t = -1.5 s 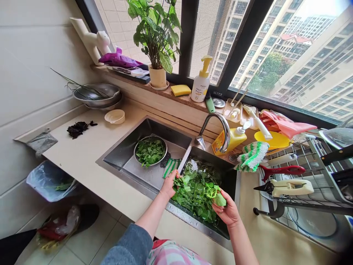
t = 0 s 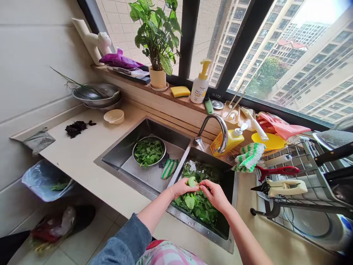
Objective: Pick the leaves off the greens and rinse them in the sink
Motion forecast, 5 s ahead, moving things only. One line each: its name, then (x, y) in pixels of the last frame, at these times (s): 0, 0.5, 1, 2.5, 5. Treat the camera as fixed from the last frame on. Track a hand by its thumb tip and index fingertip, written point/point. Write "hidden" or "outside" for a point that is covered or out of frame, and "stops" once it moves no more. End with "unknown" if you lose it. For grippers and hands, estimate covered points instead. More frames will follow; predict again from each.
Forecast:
left hand: (200, 189)/(198, 189) (200, 190)/(197, 189) (196, 196)/(193, 195) (190, 188)/(192, 192) outside
right hand: (201, 187)/(199, 188) (202, 181)/(202, 187) (197, 191)/(198, 194) (195, 186)/(197, 190) outside

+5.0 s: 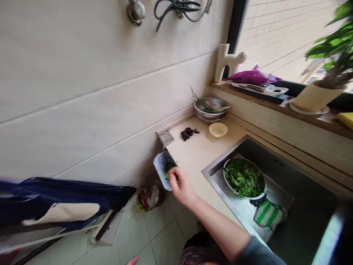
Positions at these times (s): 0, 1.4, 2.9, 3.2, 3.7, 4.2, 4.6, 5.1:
left hand: (148, 242)/(149, 241) outside unknown
right hand: (170, 175)/(167, 176) outside (327, 247)/(324, 249) outside outside outside outside outside

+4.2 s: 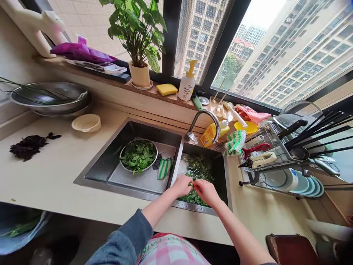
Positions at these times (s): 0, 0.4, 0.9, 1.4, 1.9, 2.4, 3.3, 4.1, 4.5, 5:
handful of leafy greens: (192, 186) (196, 191) (195, 188) (197, 187) (195, 184) (195, 189) (183, 175) (198, 187) (192, 181) (176, 178)
left hand: (193, 188)/(194, 185) (195, 187)/(196, 189) (196, 183)/(195, 186) (197, 183)/(197, 185) (194, 177)/(195, 180) (197, 180)/(197, 180) (184, 162)/(182, 164) (198, 188)/(200, 186) (192, 178)/(193, 180) (176, 166)/(176, 173)
right hand: (197, 187)/(195, 187) (200, 187)/(198, 190) (198, 181)/(198, 186) (200, 182)/(201, 185) (204, 176)/(203, 178) (201, 181)/(200, 184) (194, 179)/(193, 181) (199, 185)/(202, 189) (198, 176)/(196, 176) (183, 169)/(184, 173)

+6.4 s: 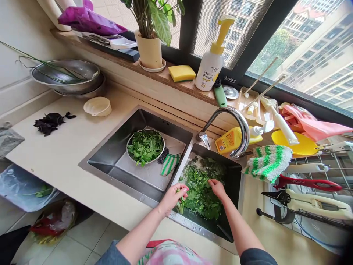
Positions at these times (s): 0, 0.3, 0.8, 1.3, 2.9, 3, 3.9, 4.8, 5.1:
handful of leafy greens: (181, 202) (185, 197) (198, 204) (197, 207) (185, 182) (182, 184) (181, 185) (184, 195) (195, 200)
left hand: (188, 188)/(188, 191) (191, 189)/(191, 190) (201, 198)/(201, 199) (200, 202)/(203, 200) (186, 168)/(186, 171) (185, 171)/(186, 173) (179, 170)/(180, 169) (188, 187)/(189, 185) (199, 195)/(199, 194)
right hand: (207, 182)/(206, 185) (208, 184)/(206, 183) (207, 194)/(203, 192) (202, 202)/(201, 204) (171, 188)/(174, 192) (182, 188)/(184, 192) (210, 196)/(213, 206) (200, 187)/(202, 191) (203, 194)/(200, 195)

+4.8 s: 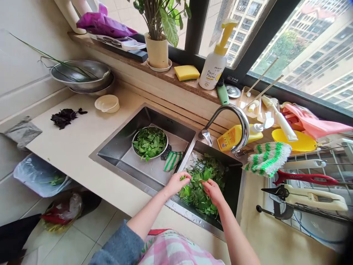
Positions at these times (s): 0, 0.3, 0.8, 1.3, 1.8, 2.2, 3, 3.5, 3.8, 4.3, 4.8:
handful of leafy greens: (186, 187) (197, 192) (195, 203) (196, 202) (199, 205) (196, 198) (195, 207) (184, 194) (161, 158) (149, 144) hidden
left hand: (190, 179)/(191, 178) (200, 187)/(201, 187) (198, 192)/(197, 191) (198, 195)/(201, 191) (200, 204)/(207, 199) (198, 195)/(200, 195) (198, 200)/(199, 198) (191, 189)/(191, 190) (164, 147)/(165, 147) (157, 146)/(155, 139) (183, 154)/(186, 152)
right hand: (202, 181)/(204, 185) (204, 186)/(202, 188) (209, 192)/(204, 192) (212, 193)/(208, 194) (204, 195)/(202, 206) (204, 200)/(202, 205) (203, 198)/(201, 199) (199, 179)/(198, 182) (205, 185)/(205, 183) (186, 175)/(186, 175) (212, 177)/(209, 178)

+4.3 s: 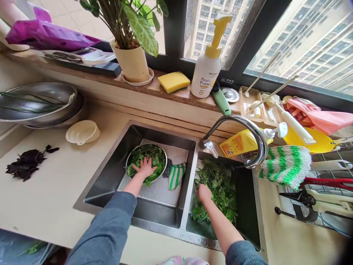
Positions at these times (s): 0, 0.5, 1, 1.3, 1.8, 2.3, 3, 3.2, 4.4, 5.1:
thin-stemmed green sprig: hidden (222, 202) (214, 219) (207, 207) (157, 179) (156, 174) hidden hidden hidden hidden
small green sprig: hidden hidden hidden hidden hidden hidden (217, 185) (227, 188) (226, 191) hidden
left hand: (155, 167)/(151, 159) (190, 177)/(192, 173) (216, 219)/(214, 225) (212, 223)/(210, 228) (164, 176)/(165, 174) (163, 177)/(163, 171) (179, 195)/(183, 192) (179, 197)/(182, 194) unknown
right hand: (195, 191)/(195, 191) (227, 195)/(223, 194) (219, 219)/(216, 218) (216, 220)/(215, 221) (221, 195)/(219, 195) (203, 176)/(204, 176) (219, 184)/(224, 191) (230, 185)/(235, 188) (228, 193)/(226, 192) (214, 178)/(214, 177)

